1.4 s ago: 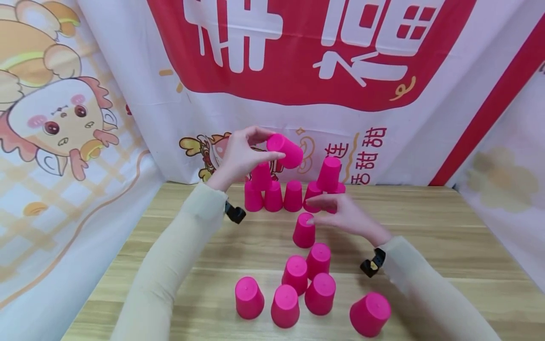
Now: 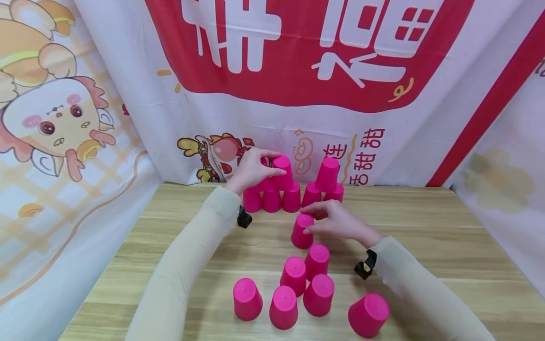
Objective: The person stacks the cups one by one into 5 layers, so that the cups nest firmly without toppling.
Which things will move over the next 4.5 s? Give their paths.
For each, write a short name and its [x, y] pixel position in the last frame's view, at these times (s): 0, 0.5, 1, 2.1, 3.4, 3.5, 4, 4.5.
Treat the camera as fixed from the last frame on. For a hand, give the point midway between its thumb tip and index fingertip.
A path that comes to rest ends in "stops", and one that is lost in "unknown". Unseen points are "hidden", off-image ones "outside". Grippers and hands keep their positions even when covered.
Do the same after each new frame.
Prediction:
pink plastic cup: [302, 231] [305, 215] [315, 168] [306, 167] [303, 174] stops
pink plastic cup: [247, 298] [247, 298] [247, 298] [247, 298] [248, 293] [249, 288] [254, 255] [256, 253]
left hand: [279, 162] [279, 162] [275, 157] [255, 230] [248, 285] [248, 280] [251, 250] [254, 245]
right hand: [298, 220] [303, 203] [319, 157] [305, 157] [304, 156] [304, 156] [311, 161] [326, 184]

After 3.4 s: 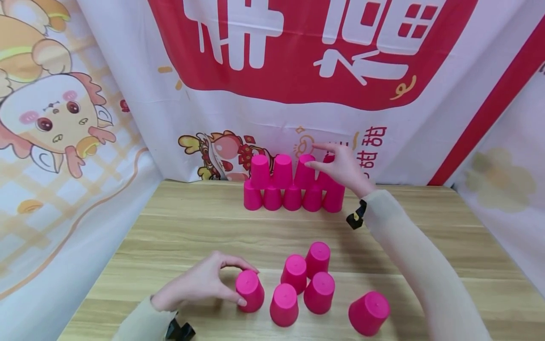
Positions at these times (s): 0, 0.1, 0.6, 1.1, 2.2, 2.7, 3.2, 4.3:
pink plastic cup: [250, 291] [251, 286] [255, 253] [257, 251] [268, 209] [266, 183] [268, 161] [272, 145]
pink plastic cup: [369, 314] [369, 314] [369, 314] [369, 314] [369, 314] [369, 314] [368, 309] [359, 250]
left hand: [249, 283] [249, 278] [252, 248] [255, 243] [266, 199] [264, 171] [266, 150] [268, 136]
right hand: [305, 154] [306, 154] [312, 159] [327, 182] [352, 269] [361, 297] [359, 304] [353, 243]

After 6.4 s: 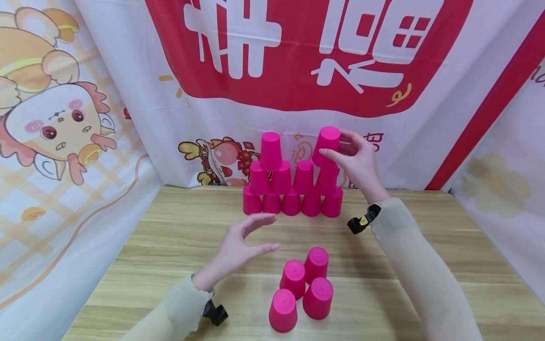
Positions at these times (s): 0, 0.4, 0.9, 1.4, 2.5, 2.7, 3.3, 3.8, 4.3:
pink plastic cup: [283, 311] [283, 311] [283, 311] [283, 309] [278, 303] [274, 296] [271, 248] [281, 226] [287, 203]
left hand: [273, 228] [276, 265] [276, 284] [279, 296] [278, 293] [274, 284] [266, 238] [275, 217] [279, 193]
right hand: [325, 139] [320, 142] [318, 143] [325, 143] [329, 179] [328, 189] [318, 230] [313, 250] [312, 252]

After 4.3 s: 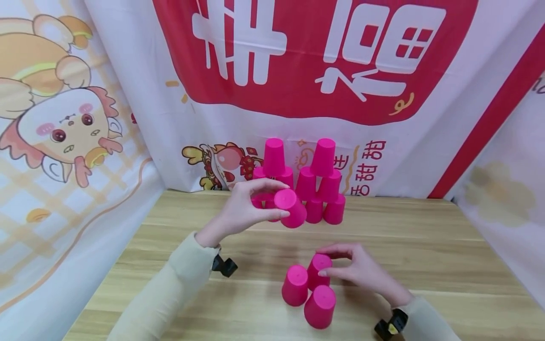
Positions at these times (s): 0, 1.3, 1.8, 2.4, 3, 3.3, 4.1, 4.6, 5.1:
pink plastic cup: [290, 208] [299, 118] [299, 147] [299, 156] stops
left hand: [283, 198] [293, 106] [297, 134] [298, 145] [296, 133] [291, 135] [290, 203] [292, 235] [293, 259]

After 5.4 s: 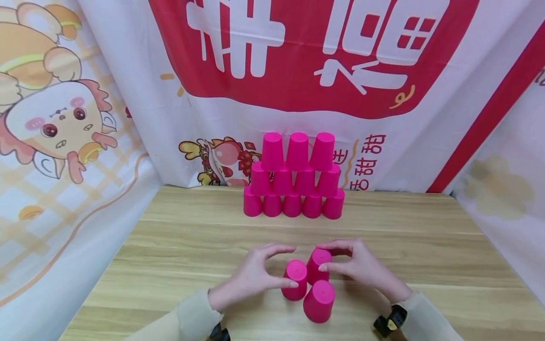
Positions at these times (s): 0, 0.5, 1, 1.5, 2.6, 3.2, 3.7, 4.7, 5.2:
pink plastic cup: [319, 265] [319, 266] [319, 265] [318, 264] [326, 190] [330, 135] [331, 113] [315, 119] [314, 119]
right hand: [313, 253] [314, 253] [314, 253] [313, 254] [327, 178] [335, 123] [332, 94] [313, 100] [322, 101]

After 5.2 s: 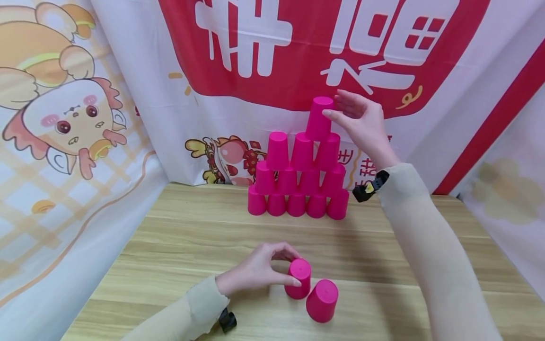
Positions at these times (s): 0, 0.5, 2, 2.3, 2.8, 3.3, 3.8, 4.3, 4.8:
pink plastic cup: [298, 278] [298, 279] [300, 278] [297, 252] [286, 198] [279, 158] [278, 120] [284, 112] [291, 116]
left hand: [297, 268] [297, 268] [300, 266] [294, 242] [279, 190] [268, 146] [269, 109] [278, 99] [287, 101]
right hand: [328, 100] [338, 122] [331, 225] [333, 238] [321, 269] [316, 290] [314, 293] stops

